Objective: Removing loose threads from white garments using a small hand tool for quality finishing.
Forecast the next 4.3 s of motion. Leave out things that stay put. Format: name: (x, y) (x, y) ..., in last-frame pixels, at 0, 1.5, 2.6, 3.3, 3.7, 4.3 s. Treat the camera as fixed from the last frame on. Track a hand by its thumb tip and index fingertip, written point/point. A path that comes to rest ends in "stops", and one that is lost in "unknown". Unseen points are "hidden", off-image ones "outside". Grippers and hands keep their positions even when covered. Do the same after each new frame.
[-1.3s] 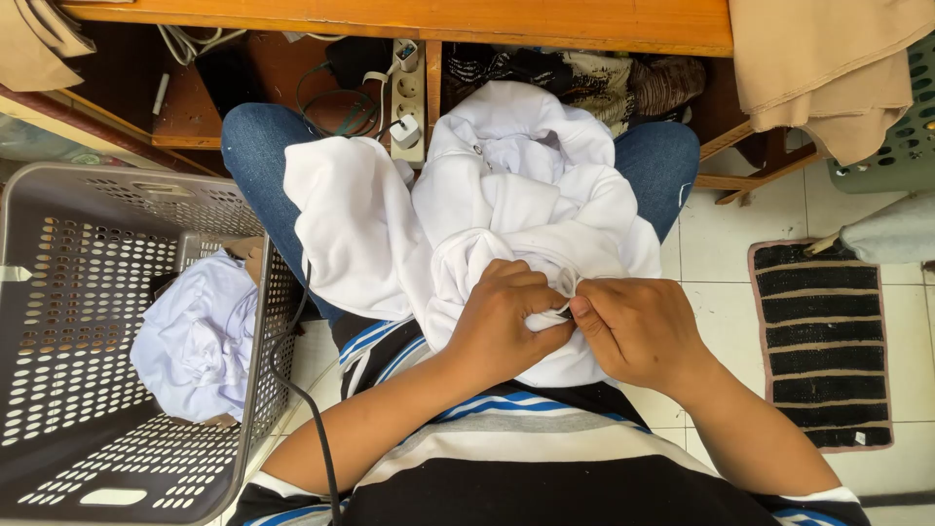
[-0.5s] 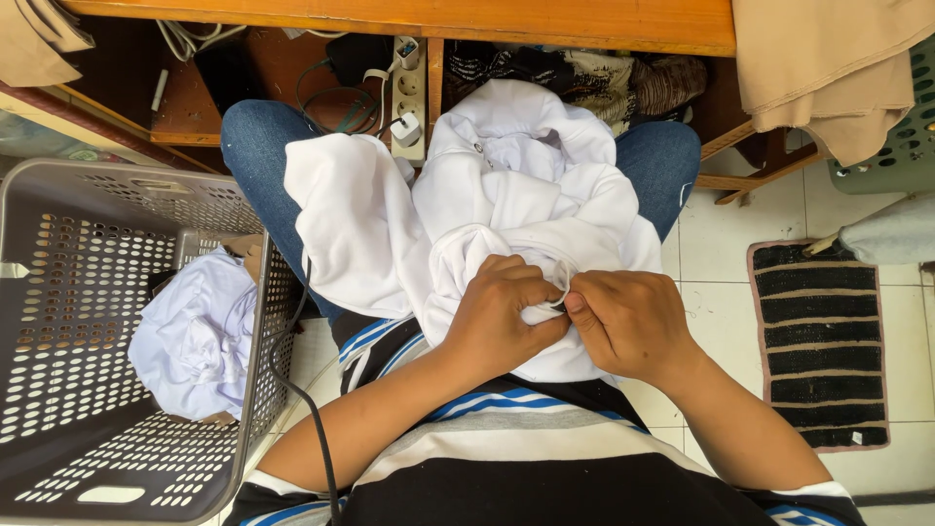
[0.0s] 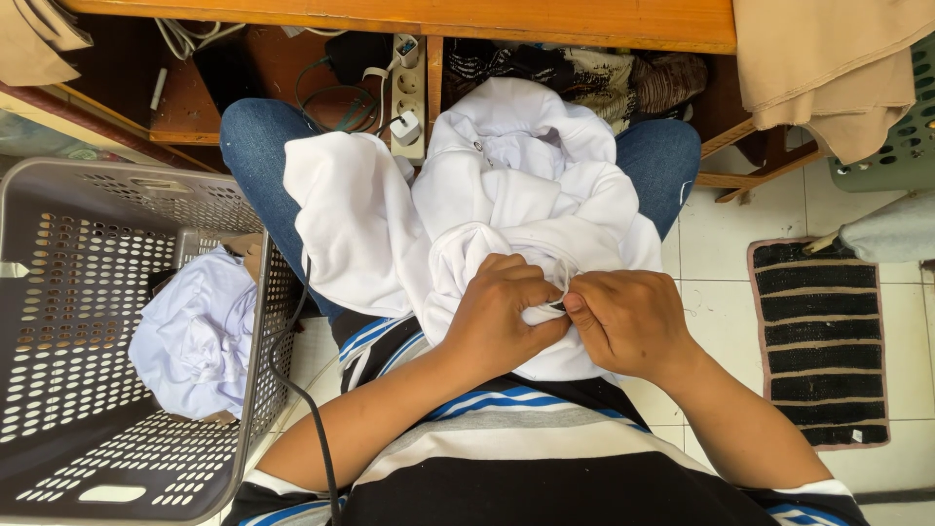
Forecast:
left hand: (571, 317)/(557, 309) (571, 322)/(561, 312) (572, 321)/(562, 313) (572, 320)/(561, 310) (577, 321)/(568, 308) (533, 305)/(535, 295)
right hand: (574, 296)/(570, 300) (578, 294)/(578, 314) (578, 297)/(571, 309) (578, 297)/(570, 306) (587, 297)/(579, 319) (609, 304)/(589, 279)

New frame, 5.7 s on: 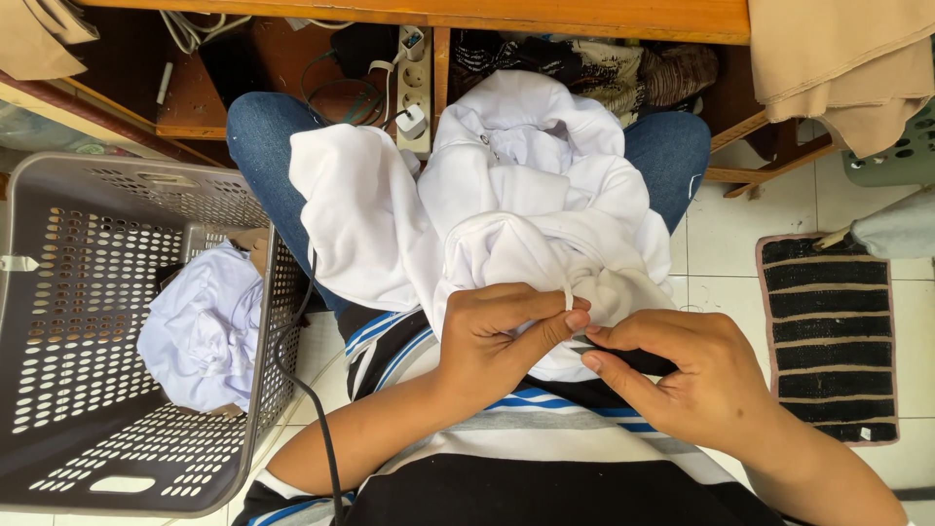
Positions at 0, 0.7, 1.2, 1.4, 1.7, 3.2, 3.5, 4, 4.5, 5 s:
white garment: (501, 219) (500, 220) (498, 219) (497, 219) (496, 220) (510, 233) (504, 206) (506, 198) (513, 222) (501, 235)
black thread snips: (631, 357) (633, 357) (630, 362) (628, 365) (627, 366) (629, 341) (660, 223) (656, 215) (617, 323) outside
left hand: (579, 318)/(582, 314) (574, 323)/(577, 310) (583, 329)/(587, 325) (582, 327)/(583, 327) (579, 329)/(583, 328) (442, 333)/(429, 349) (565, 370)/(578, 345) (622, 365)/(614, 374) (532, 216)/(520, 197) (354, 204)/(402, 217)
right hand: (590, 359)/(596, 345) (592, 356)/(603, 343) (586, 352)/(594, 344) (583, 353)/(588, 350) (579, 352)/(587, 351) (569, 373)/(620, 345) (648, 203)/(657, 228) (643, 186)/(652, 219) (569, 322)/(603, 334) outside

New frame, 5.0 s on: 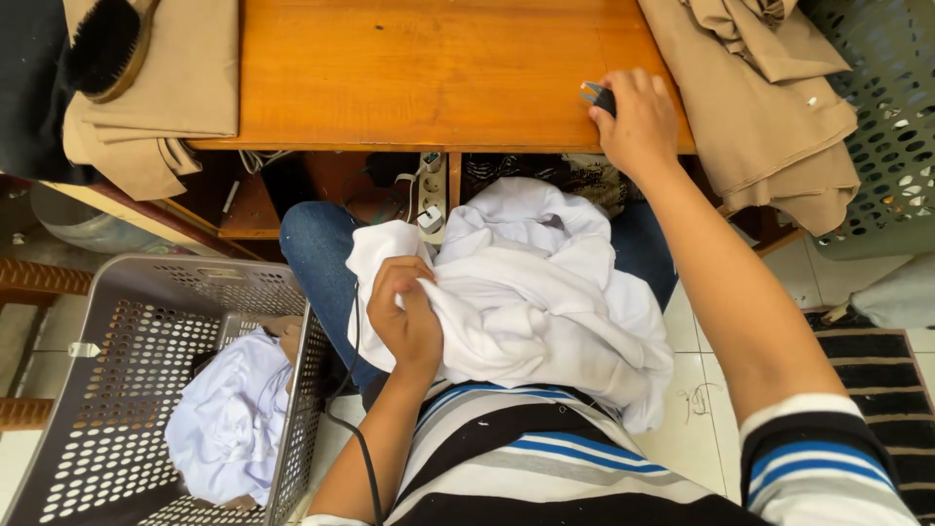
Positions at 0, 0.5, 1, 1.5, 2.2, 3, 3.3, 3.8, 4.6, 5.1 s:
white garment: (511, 300) (512, 288) (522, 300) (529, 301) (549, 303) (575, 317) (581, 302) (558, 294) (574, 292) (565, 286)
black thread snips: (602, 99) (603, 77) stops
left hand: (401, 277)/(434, 289) (426, 307)/(442, 283) (461, 320)/(474, 284) (597, 413)/(595, 442) (554, 325)/(541, 329) (552, 363)/(522, 257) (502, 279)/(518, 266) (418, 271)/(437, 279) (475, 197)/(459, 171) (593, 362)/(596, 342)
right hand: (598, 110)/(606, 90) (577, 86)/(582, 86) (533, 416)/(526, 381) (532, 391)/(523, 369) (581, 311)/(569, 294) (643, 317)/(623, 295) (670, 325)/(648, 301) (707, 319)/(682, 292) (765, 335)/(724, 288) (741, 346)/(694, 294)

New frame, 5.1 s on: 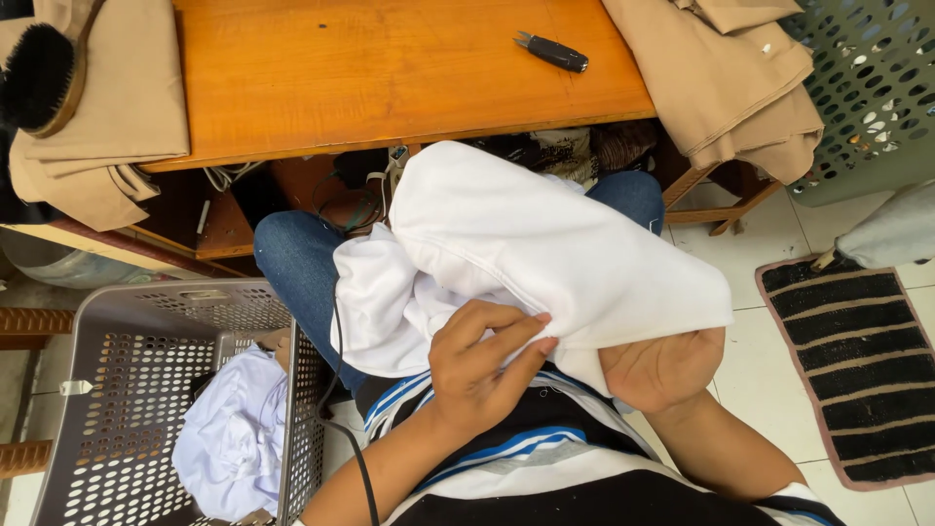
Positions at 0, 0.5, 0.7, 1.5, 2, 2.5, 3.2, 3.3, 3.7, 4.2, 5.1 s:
white garment: (526, 266) (497, 279) (498, 275) (482, 267) (474, 267) (475, 275) (438, 283) (441, 282) (438, 276) (443, 270) (448, 285)
black thread snips: (554, 53) (554, 53) (554, 53) (554, 53) (554, 53) (539, 53) (588, 370) (598, 394) (557, 380) (543, 383) (609, 324)
left hand: (554, 338)/(552, 317) (518, 335)/(519, 344) (525, 339)/(528, 342) (514, 330)/(517, 330) (507, 318)/(514, 330) (513, 367)/(506, 375) (482, 370)/(498, 373) (481, 375)/(500, 379) (499, 381)/(508, 367) (504, 386)/(504, 371) (511, 410)/(508, 395)
right hand: (710, 304)/(658, 258) (605, 415)/(606, 411) (608, 415)/(624, 392) (571, 332)/(567, 355) (586, 292)/(576, 310) (556, 36)/(554, 24) (572, 390)/(571, 328) (574, 400)/(576, 358) (534, 380)/(535, 353) (533, 385)/(530, 360) (572, 351)/(580, 286)

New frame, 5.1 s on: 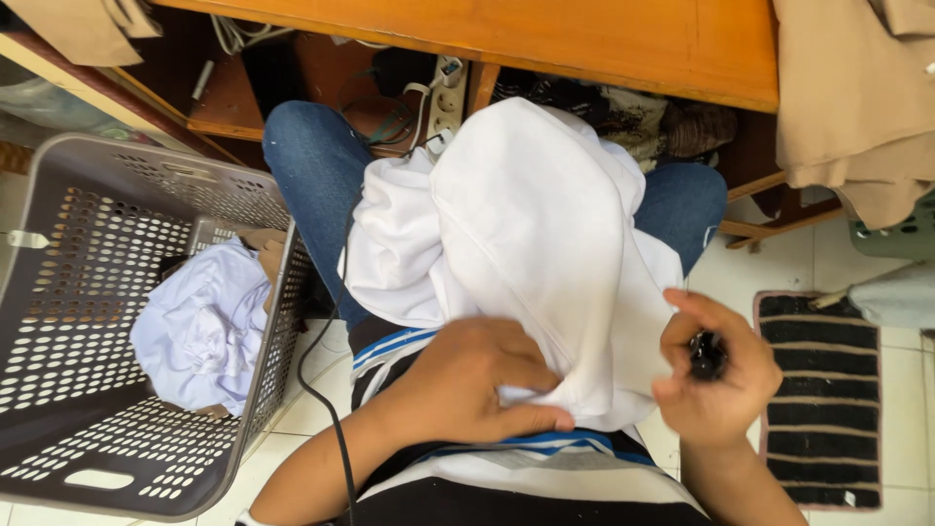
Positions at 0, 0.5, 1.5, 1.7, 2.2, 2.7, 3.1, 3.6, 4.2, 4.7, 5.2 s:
white garment: (519, 256) (522, 244) (535, 240) stops
black thread snips: (707, 355) (543, 275) (554, 272) (554, 272) (555, 270) (554, 272) (556, 276) (570, 274) stops
left hand: (571, 426)/(557, 398) (371, 86)/(366, 79) (389, 101)/(385, 102) (392, 101)/(388, 103) (380, 102)/(378, 104) (384, 104)/(383, 114) (388, 102)/(387, 114) (396, 107)/(384, 111) (385, 114)/(393, 83) stops
right hand: (657, 376)/(675, 298) (517, 276)/(512, 253) (527, 276)/(523, 248) (526, 275)/(522, 247) (528, 272)/(524, 246) (527, 274)/(523, 248) (529, 278)/(525, 251) (541, 271)/(535, 250) stops

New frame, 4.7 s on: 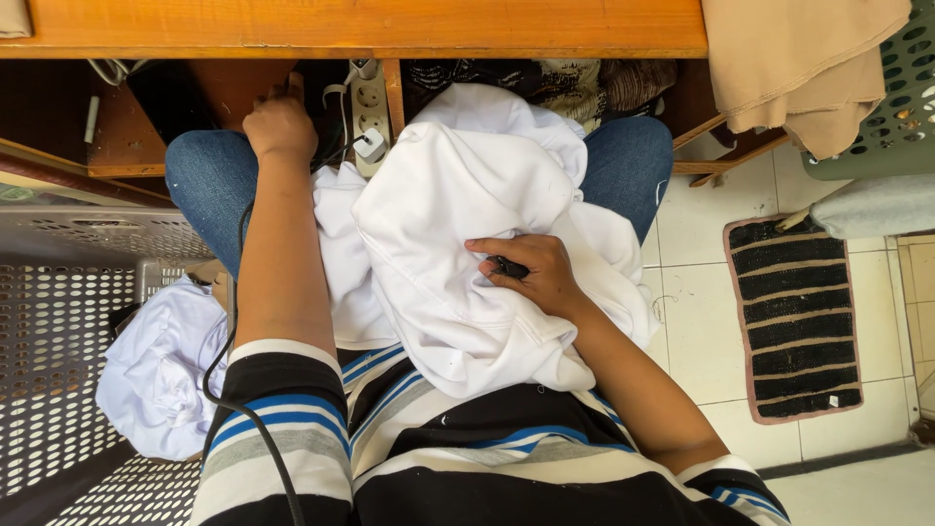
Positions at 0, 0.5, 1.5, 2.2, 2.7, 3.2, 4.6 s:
left hand: (294, 115)/(296, 82) (298, 121)/(295, 79) (302, 118)/(292, 126) (302, 125)/(295, 78) stops

